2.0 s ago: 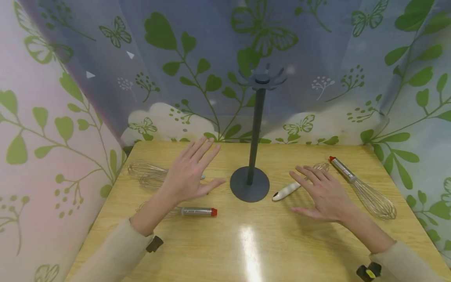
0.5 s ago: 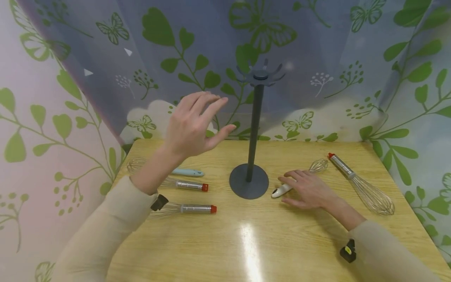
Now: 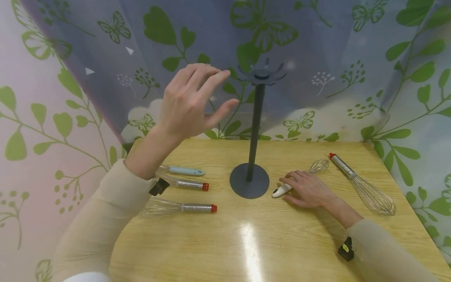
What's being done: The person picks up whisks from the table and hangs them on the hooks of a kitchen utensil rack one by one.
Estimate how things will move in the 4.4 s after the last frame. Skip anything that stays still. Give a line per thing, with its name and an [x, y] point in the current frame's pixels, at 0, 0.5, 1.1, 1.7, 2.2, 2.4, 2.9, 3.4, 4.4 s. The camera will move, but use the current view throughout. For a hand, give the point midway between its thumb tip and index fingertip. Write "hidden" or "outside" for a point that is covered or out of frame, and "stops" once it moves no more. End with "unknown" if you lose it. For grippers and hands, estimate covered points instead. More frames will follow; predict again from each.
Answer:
small whisk with white handle: [288, 187] [288, 187] [287, 189] [285, 189] [284, 188] [283, 188] [280, 186] [283, 182] [284, 172]
left hand: [233, 89] [246, 87] [254, 87] stops
right hand: [279, 186] [279, 186] [279, 188] [278, 188] [279, 187] [279, 186] [278, 185] [278, 181] [277, 169]

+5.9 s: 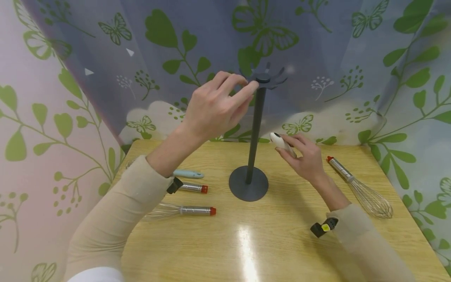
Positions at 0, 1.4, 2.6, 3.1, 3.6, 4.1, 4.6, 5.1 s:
small whisk with white handle: [285, 147] [290, 128] [301, 114] [301, 107] [298, 102] [296, 102] [294, 102] [292, 105]
right hand: [277, 142] [283, 124] [294, 108] [293, 100] [290, 95] [287, 95] [285, 95] [283, 97]

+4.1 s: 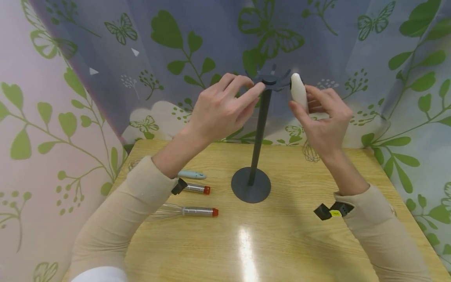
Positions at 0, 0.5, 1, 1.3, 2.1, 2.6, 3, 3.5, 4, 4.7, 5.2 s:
small whisk with white handle: [302, 103] [299, 103] [297, 107] [296, 108] [295, 110] [294, 111] [290, 110] [289, 113] [288, 114] [289, 122] [289, 122]
left hand: [258, 93] [258, 93] [257, 92] [257, 92] [248, 85] stops
right hand: [293, 96] [290, 97] [288, 98] [288, 99] [287, 100] [285, 101] [283, 102] [282, 105] [285, 110] [297, 121] [310, 128]

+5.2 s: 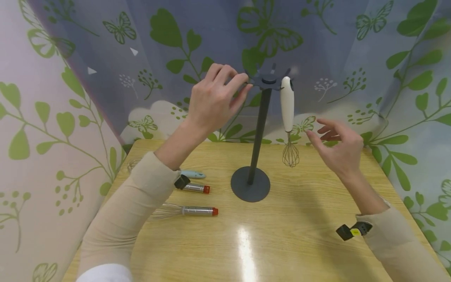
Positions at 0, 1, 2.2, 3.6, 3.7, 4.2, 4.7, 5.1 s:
right hand: [309, 127] [321, 139] [324, 147] [331, 158] [331, 158] [335, 162] [336, 165] [334, 166]

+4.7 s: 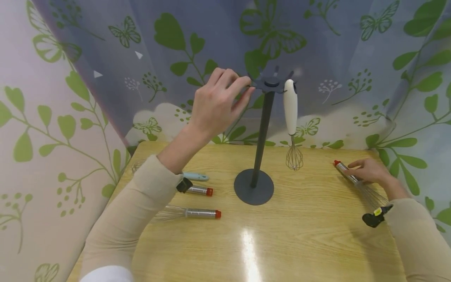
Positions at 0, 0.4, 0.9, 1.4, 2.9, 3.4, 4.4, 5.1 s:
large steel whisk with red cap: [362, 187] [361, 187] [359, 185] [361, 184] [365, 179] [362, 179] [349, 181] hidden
right hand: [341, 168] [340, 169] [340, 169] [341, 167] [337, 153] [334, 149] [329, 147] [325, 151]

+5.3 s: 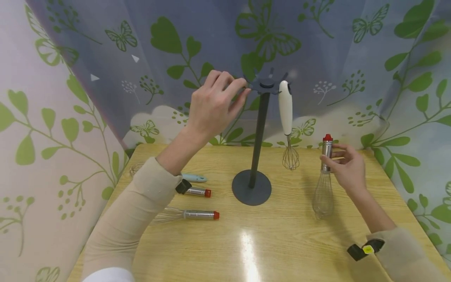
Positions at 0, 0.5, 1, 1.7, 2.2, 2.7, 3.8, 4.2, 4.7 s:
large steel whisk with red cap: [325, 175] [321, 176] [317, 178] [311, 178] [306, 177] [297, 173] [284, 161] [282, 157] [279, 152]
right hand: [320, 151] [316, 151] [314, 153] [310, 153] [304, 152] [296, 148] [282, 136] [280, 131] [277, 126]

